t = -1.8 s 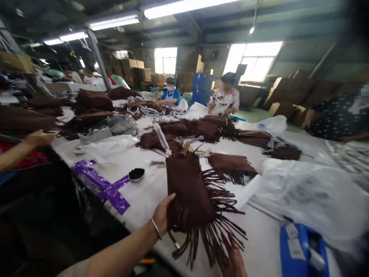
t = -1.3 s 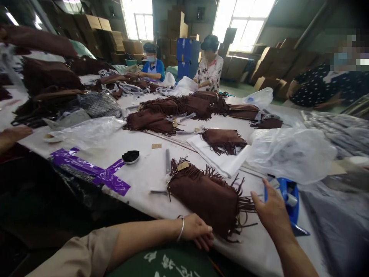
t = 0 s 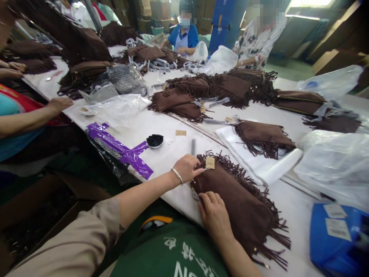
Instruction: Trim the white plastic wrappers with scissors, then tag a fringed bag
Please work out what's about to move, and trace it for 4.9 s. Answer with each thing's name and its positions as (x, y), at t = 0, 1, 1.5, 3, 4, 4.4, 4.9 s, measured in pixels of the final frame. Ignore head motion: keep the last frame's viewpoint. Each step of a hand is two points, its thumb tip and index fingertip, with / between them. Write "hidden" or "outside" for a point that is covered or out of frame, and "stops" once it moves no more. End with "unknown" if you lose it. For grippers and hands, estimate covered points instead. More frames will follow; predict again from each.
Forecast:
brown fringed bag with tag and wrapped strap: (235, 202) (240, 203) (241, 199) (234, 202) (239, 201) (239, 206) (243, 202)
left hand: (205, 172)/(201, 167) (167, 192)/(165, 191) (201, 207)/(201, 211) (167, 180)/(170, 178) (166, 171)/(169, 171) (203, 186)/(206, 175) (190, 177)/(189, 182)
right hand: (201, 203)/(199, 197) (197, 185)/(199, 183) (202, 166)/(206, 170) (191, 198)/(194, 177) (195, 189)/(199, 173) (208, 209)/(200, 192) (223, 212)/(215, 196)

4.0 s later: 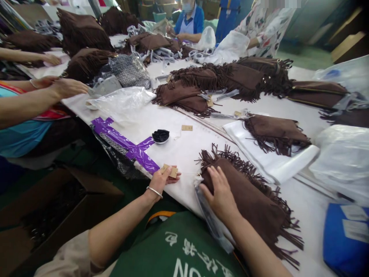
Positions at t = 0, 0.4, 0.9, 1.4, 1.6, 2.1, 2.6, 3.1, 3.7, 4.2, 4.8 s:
brown fringed bag with tag and wrapped strap: (251, 200) (251, 205) (255, 201) (250, 204) (249, 204) (252, 201) (257, 203) (279, 214) (255, 198) (249, 195) (267, 208)
left hand: (173, 168)/(175, 167) (213, 184)/(216, 173) (198, 174)/(196, 179) (214, 171)/(216, 172) (209, 165)/(216, 169) (210, 159)/(218, 158) (243, 187)/(248, 177) (268, 217)/(277, 214) (222, 173)/(229, 165) (258, 234)/(275, 230) (271, 243)/(294, 250)
right hand: (203, 186)/(208, 170) (217, 206)/(208, 190) (232, 210)/(224, 194) (245, 225)/(233, 209) (243, 224)/(232, 209) (242, 222)/(230, 208) (255, 240)/(245, 223) outside/(297, 268) (239, 197)/(237, 184) (307, 276)/(281, 257) (368, 256)/(316, 211)

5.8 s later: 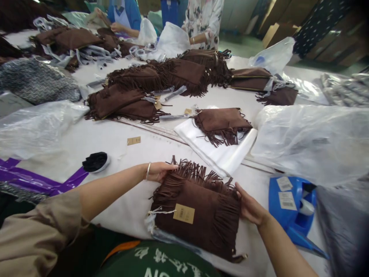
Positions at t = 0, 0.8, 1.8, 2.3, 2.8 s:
brown fringed bag with tag and wrapped strap: (197, 214) (200, 211) (181, 213) (172, 215) (160, 216)
left hand: (179, 167)/(180, 177) (185, 211)/(202, 199) (150, 201)/(149, 194) unknown
right hand: (236, 185)/(220, 192) (205, 259)/(194, 232) (181, 192)/(177, 178) unknown

